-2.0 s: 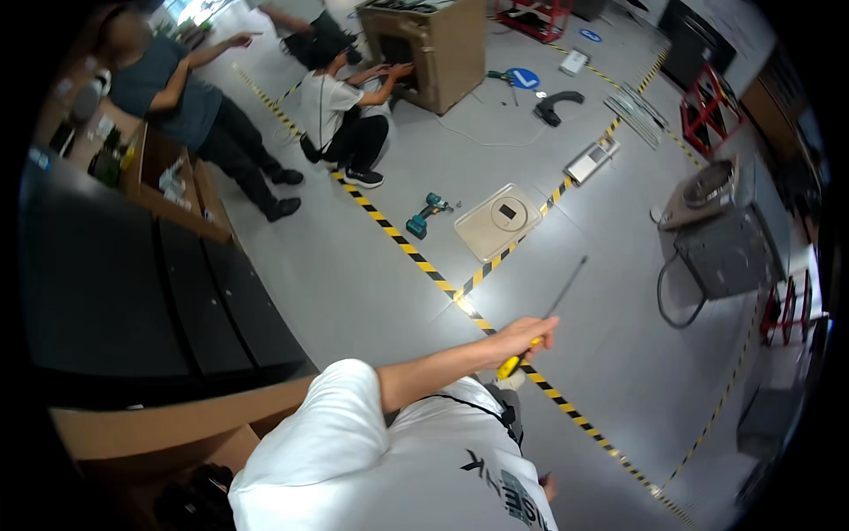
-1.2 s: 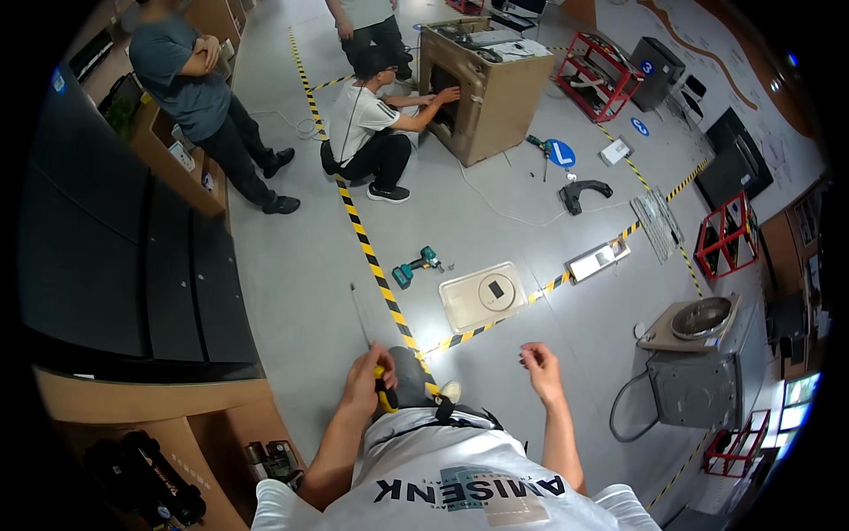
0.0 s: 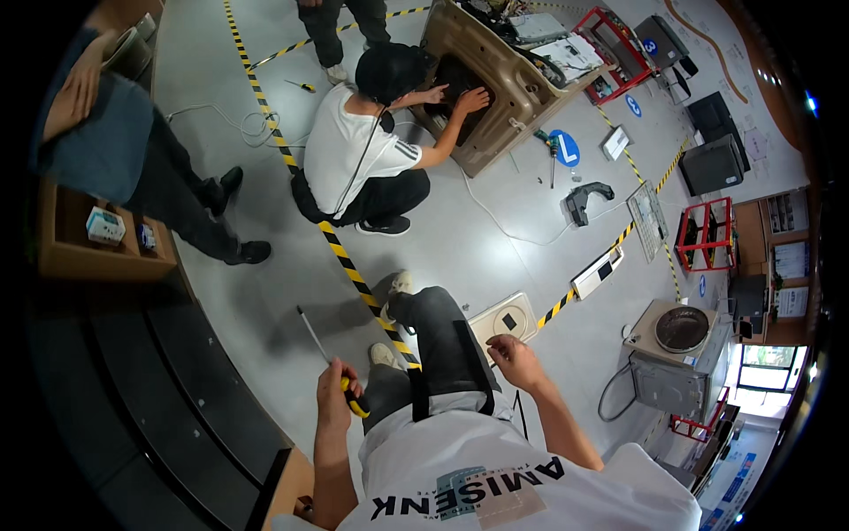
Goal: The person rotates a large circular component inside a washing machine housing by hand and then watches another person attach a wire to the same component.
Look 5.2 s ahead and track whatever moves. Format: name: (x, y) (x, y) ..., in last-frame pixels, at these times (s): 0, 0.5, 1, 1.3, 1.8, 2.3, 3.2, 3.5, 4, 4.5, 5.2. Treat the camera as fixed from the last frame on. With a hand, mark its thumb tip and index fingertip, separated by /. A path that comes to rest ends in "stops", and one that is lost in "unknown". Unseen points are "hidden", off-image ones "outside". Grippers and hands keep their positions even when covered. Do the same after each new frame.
yellow and black long screwdriver: (332, 365) (346, 250) (429, 250) (472, 268) hidden hidden (515, 250) (506, 241) stops
left hand: (332, 358)/(350, 378) (350, 242)/(361, 265) (441, 233)/(449, 228) (459, 220)/(463, 206) (429, 26)/(475, 49) (507, 24)/(532, 37) (480, 180)/(477, 182) (467, 211)/(463, 212) (453, 240)/(449, 237) (440, 240)/(439, 234) (442, 233)/(442, 226)
right hand: (492, 351)/(493, 345) (478, 248)/(475, 248) (422, 274)/(417, 263) (432, 273)/(433, 266) (489, 251)/(488, 254) (540, 257)/(539, 264) (510, 256)/(514, 266) (502, 247)/(506, 258) (505, 235)/(505, 245) (501, 237)/(504, 246) (496, 238)/(504, 243)

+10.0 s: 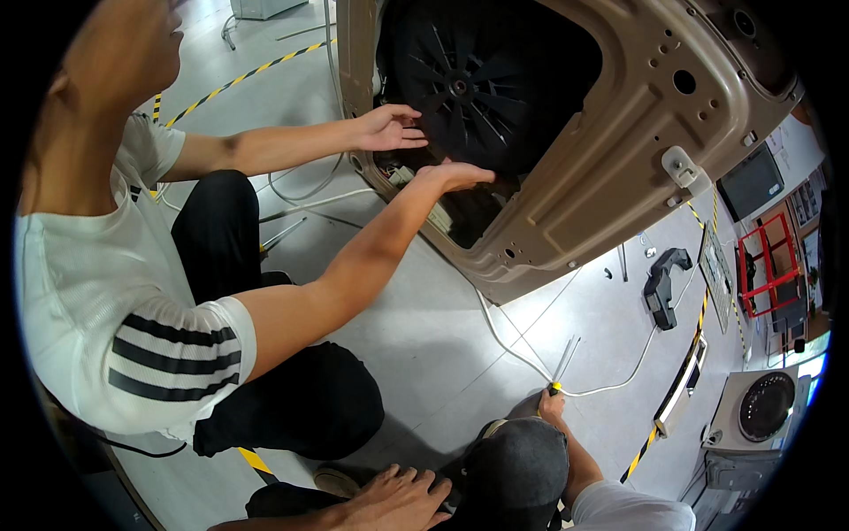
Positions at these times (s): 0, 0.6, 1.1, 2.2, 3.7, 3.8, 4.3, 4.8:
right hand: (543, 391)/(556, 393) (542, 390)/(557, 393) (543, 391)/(557, 393) (542, 390)/(556, 393) (568, 361)/(586, 355) (584, 337)/(607, 326) (657, 191)/(721, 180) (645, 156)/(739, 136)

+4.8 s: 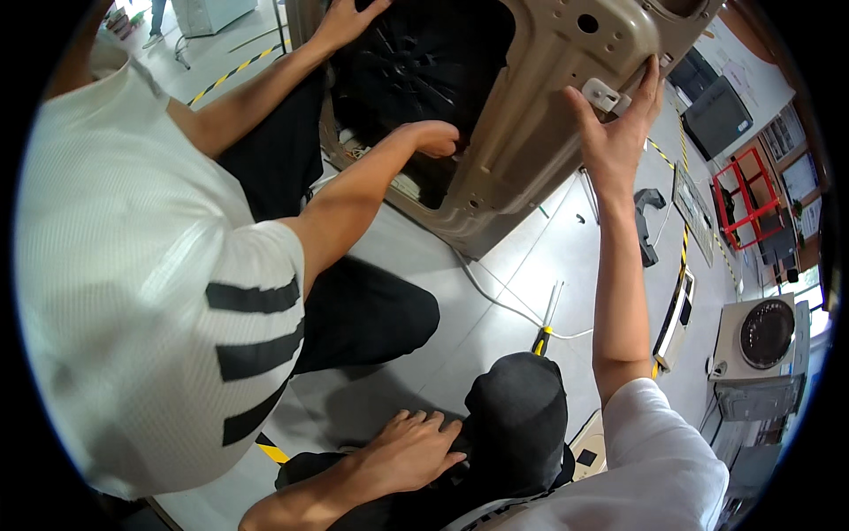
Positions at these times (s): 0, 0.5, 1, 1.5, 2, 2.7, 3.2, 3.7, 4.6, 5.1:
left hand: (461, 455)/(454, 427) (461, 451)/(453, 426) (459, 451)/(449, 430) (465, 452)/(457, 424) (464, 448)/(461, 418) (462, 447)/(456, 419) (460, 447)/(458, 416) (460, 447)/(451, 420) (430, 373)/(419, 355) (413, 394)/(405, 376)
right hand: (572, 93)/(657, 61) (483, 146)/(486, 133) (483, 141)/(487, 132) (474, 280)/(461, 263) (398, 389)/(384, 372) (409, 394)/(391, 379) (408, 399)/(391, 382) (425, 330)/(418, 301) (421, 342)/(420, 323) (408, 363)/(402, 348)

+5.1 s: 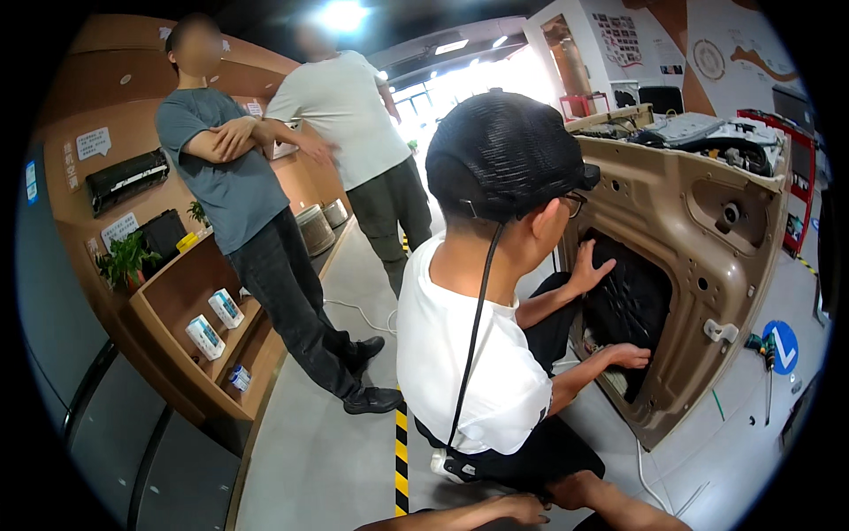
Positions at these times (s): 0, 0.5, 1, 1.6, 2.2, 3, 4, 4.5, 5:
right hand: (552, 500)/(555, 491) (545, 503)/(550, 491) (546, 509)/(554, 495) (554, 507)/(554, 492) (552, 508)/(552, 493) (558, 505)/(551, 495) (549, 507)/(553, 497) (557, 497)/(566, 490) (631, 307)/(645, 276)

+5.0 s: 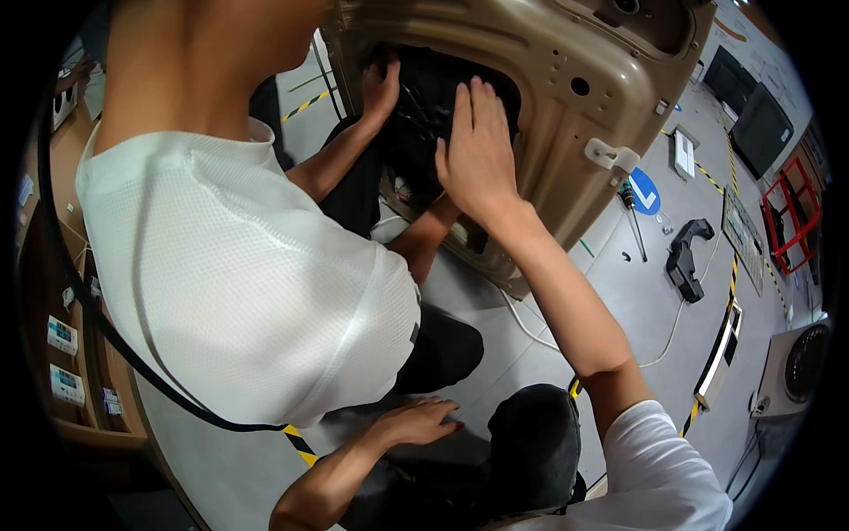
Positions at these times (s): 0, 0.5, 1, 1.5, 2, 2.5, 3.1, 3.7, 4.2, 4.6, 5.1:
large black ribbed washing machine drum: (428, 126) (428, 126) (428, 126) (428, 126) (438, 131) (433, 134) (438, 123) (436, 127) (463, 123) (473, 141) (455, 139)
left hand: (461, 427)/(454, 407) (459, 430)/(454, 410) (457, 430)/(451, 410) (474, 380)/(479, 362) (420, 158)/(445, 160) (395, 150)/(419, 155) (401, 142)/(434, 144) (394, 134)/(434, 140) (398, 134)/(427, 133) (405, 138)/(429, 150) (405, 120)/(388, 112)
right hand: (452, 135)/(468, 90) (450, 110)/(470, 70) (437, 226)/(436, 198) (532, 356)/(532, 353) (521, 328)/(519, 320) (511, 313)/(504, 302) (452, 113)/(466, 70) (452, 155)/(439, 112) (513, 261)/(499, 235) (478, 214)/(510, 194) (519, 198)/(518, 191)

